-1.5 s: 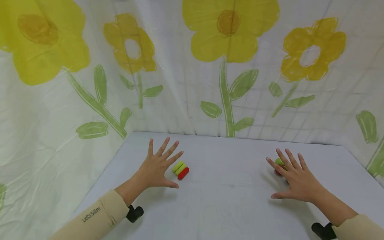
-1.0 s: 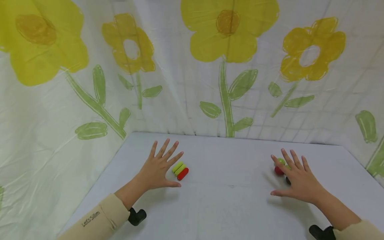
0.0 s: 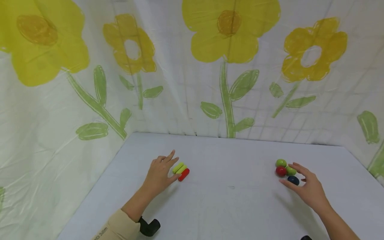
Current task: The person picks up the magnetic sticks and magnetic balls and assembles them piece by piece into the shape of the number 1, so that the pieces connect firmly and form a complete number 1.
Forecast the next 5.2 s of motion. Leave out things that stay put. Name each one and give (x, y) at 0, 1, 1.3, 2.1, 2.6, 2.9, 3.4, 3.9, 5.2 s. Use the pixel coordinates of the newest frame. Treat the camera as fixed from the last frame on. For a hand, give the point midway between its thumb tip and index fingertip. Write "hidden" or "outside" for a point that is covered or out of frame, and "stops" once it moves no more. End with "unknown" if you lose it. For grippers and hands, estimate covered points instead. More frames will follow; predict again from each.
red magnetic stick: (184, 175) (184, 175) (184, 173) (183, 172) (183, 174) (183, 174) (185, 174) (190, 175) (215, 183)
left hand: (177, 167) (181, 173) (182, 175) (182, 175) (183, 174) (183, 175) (183, 176) (190, 176) (213, 181)
right hand: (282, 173) (291, 173) (292, 174) (293, 177) stops

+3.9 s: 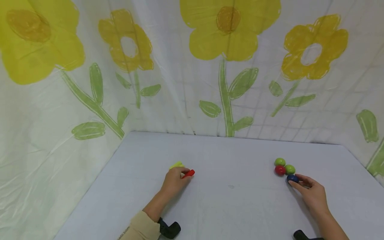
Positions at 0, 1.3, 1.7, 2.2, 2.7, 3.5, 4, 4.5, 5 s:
red magnetic stick: (188, 175) (214, 183) (219, 186) (221, 188) stops
blue magnetic ball: (292, 179) (294, 179) (295, 178) (290, 174) (278, 171) (257, 166) (244, 166) (238, 168) (231, 169)
left hand: (188, 175) (212, 181) (218, 184) (220, 185) stops
right hand: (292, 178) (293, 177) (294, 176) (289, 173) (276, 170) (254, 165) (241, 165) (235, 167) (228, 168)

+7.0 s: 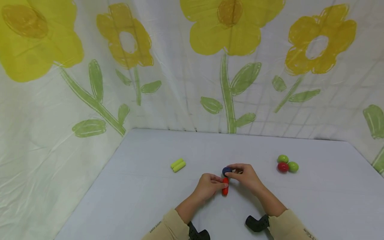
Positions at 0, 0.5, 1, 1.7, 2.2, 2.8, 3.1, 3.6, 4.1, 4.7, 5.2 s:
right hand: (224, 171) (224, 171) (225, 171) (225, 171) (225, 172) (227, 169) (236, 166) (254, 164) (271, 164) (281, 166) (281, 167)

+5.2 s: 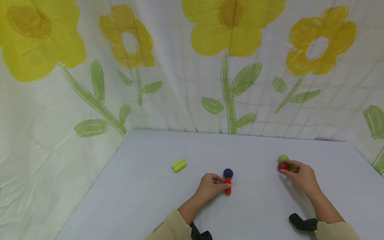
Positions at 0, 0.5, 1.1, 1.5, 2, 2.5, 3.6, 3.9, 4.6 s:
red magnetic ball: (283, 167) (281, 170) (278, 172) (274, 173) (265, 176) (258, 180) (236, 192) (232, 193) (231, 192)
left hand: (225, 185) (225, 185) (225, 185) (225, 185) (225, 184) (226, 180) stops
right hand: (281, 167) (279, 170) (276, 171) (271, 173) (262, 175) (255, 179) (233, 190) (230, 191) (228, 190)

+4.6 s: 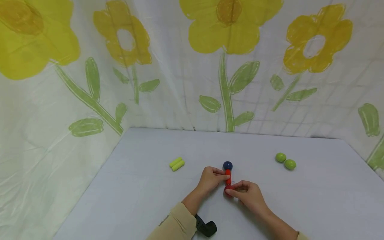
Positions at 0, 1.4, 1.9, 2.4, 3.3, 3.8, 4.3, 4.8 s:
red magnetic stick: (228, 177) hidden (228, 177) (228, 177) (227, 174) (226, 170) (225, 168) (225, 165)
blue magnetic ball: (227, 165) hidden (228, 165) (228, 165) (226, 162) (225, 160) (224, 158) (224, 155)
red magnetic ball: (229, 191) (228, 190) (228, 190) (228, 190) (228, 186) (227, 182) (226, 179) (226, 175)
right hand: (226, 189) (226, 188) (226, 187) (226, 187) (225, 183) (224, 180) (224, 177) (223, 173)

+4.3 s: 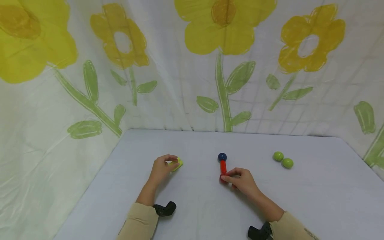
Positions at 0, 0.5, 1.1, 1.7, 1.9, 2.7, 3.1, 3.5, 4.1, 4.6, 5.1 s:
yellow-green magnetic stick: (178, 166) (178, 166) (178, 165) (178, 166) (178, 166) (179, 167) (184, 163) (200, 169) (208, 176) (216, 184) (221, 186)
left hand: (176, 162) (175, 162) (176, 163) (176, 166) (176, 167) (178, 167) (183, 163) (199, 167) (206, 175) (214, 181) (218, 184)

